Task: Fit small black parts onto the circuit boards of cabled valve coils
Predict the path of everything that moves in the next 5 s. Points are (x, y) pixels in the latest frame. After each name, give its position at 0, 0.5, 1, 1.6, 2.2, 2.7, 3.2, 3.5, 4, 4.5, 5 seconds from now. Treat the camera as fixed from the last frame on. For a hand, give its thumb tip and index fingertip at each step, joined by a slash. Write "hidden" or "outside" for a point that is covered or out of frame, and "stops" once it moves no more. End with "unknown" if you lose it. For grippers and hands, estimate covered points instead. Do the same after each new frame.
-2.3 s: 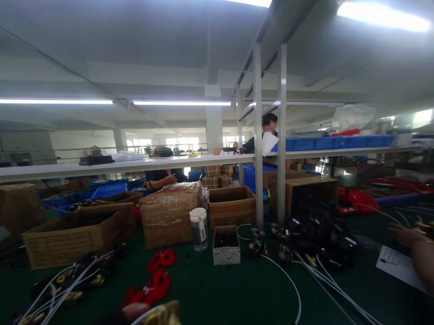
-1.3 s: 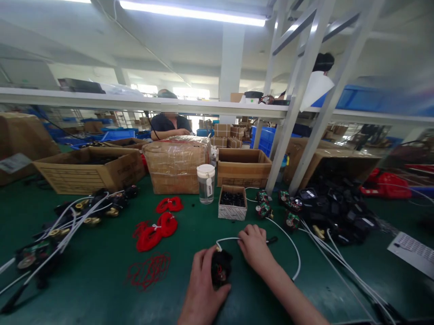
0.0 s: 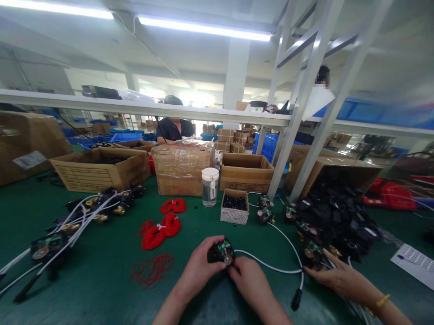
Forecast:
thin red rubber sealing ring: hidden hidden hidden hidden hidden hidden (156, 267) (160, 259) (191, 236) (224, 231) (229, 255)
left hand: (222, 266)/(225, 239) (218, 265)/(230, 236) (222, 265)/(230, 237) (209, 274)/(211, 240) (137, 287)/(142, 286) (145, 285)/(154, 282) (151, 271)/(153, 278) (153, 260)/(157, 264) (188, 233)/(185, 235) (224, 239)/(220, 236) (233, 258)/(228, 262)
right hand: (290, 261)/(288, 265) (310, 241)/(294, 248) (254, 252)/(247, 240) (237, 265)/(236, 244) (245, 281)/(245, 258) unknown

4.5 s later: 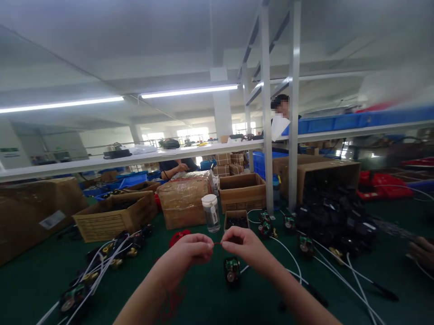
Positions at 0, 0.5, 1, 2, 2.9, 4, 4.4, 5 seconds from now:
thin red rubber sealing ring: (217, 244) (230, 269) (232, 269) (230, 259) stops
left hand: (215, 248)/(214, 249) (231, 269)/(229, 275) (227, 268)/(227, 273) (223, 258)/(225, 262) (222, 256)/(228, 257) stops
right hand: (222, 246)/(222, 247) (233, 272)/(234, 269) (238, 267)/(241, 270) (235, 257)/(236, 261) (235, 258)/(234, 259) (236, 255)/(236, 258) (234, 258)/(235, 258) (236, 254)/(236, 259)

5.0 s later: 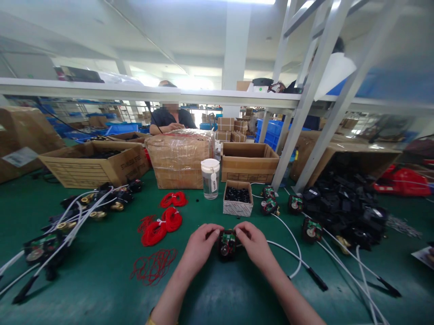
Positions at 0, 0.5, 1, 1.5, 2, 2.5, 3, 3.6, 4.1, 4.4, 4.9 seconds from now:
left hand: (219, 231)/(224, 231) (218, 236)/(223, 229) (219, 241)/(223, 230) (219, 246)/(218, 230) (224, 254)/(223, 239) (223, 257)/(224, 241) (224, 232)/(225, 228) (221, 234)/(225, 229) (221, 235)/(224, 228) (220, 237)/(224, 229) (222, 232)/(224, 231)
right hand: (236, 230)/(235, 234) (236, 233)/(234, 234) (238, 240)/(234, 234) (238, 256)/(233, 237) (234, 258)/(233, 237) (235, 259)/(233, 238) (238, 234)/(235, 228) stops

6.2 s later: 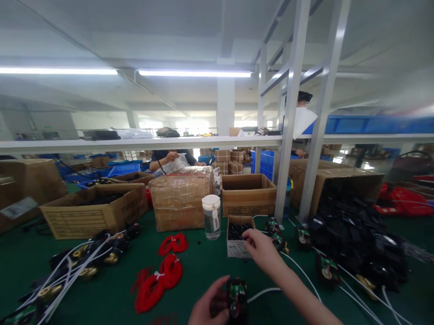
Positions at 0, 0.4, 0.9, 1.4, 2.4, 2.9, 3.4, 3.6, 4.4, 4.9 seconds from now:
black valve coil with circuit board and white cable: (237, 297) (237, 298) (238, 300) (238, 300) (238, 301) (241, 304) (241, 304) (242, 306) (242, 308) (239, 310)
small black plastic part: hidden hidden (242, 229) (254, 286) (245, 302) (245, 304) (247, 305) hidden hidden hidden
right hand: (248, 244)/(241, 240) (230, 232)/(232, 228) (245, 228)/(246, 230) (256, 283)/(253, 283) (249, 305)/(250, 307) (249, 308)/(249, 308) (249, 306)/(248, 309) (249, 303)/(250, 312) (240, 283)/(240, 287) (240, 286)/(242, 290)

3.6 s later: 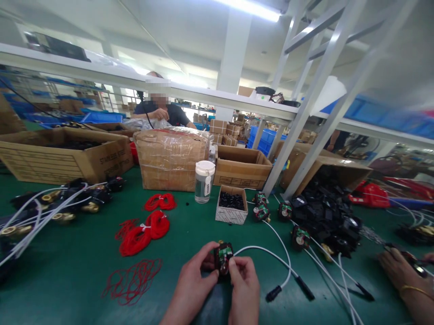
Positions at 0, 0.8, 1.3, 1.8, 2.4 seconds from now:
left hand: (217, 273)/(219, 246) (218, 249)/(223, 246) (216, 251)/(222, 246) (215, 264)/(219, 244) (217, 256)/(222, 248)
right hand: (232, 259)/(231, 264) (225, 242)/(225, 245) (225, 245)/(227, 248) (230, 242)/(226, 250) (233, 250)/(227, 250)

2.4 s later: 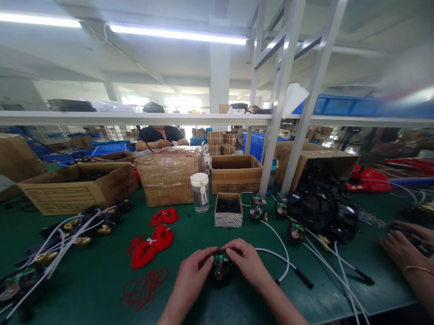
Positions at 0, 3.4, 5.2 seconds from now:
black valve coil with circuit board and white cable: (221, 266) hidden (273, 218)
left hand: (213, 257)/(218, 250) (82, 212)/(76, 212) unknown

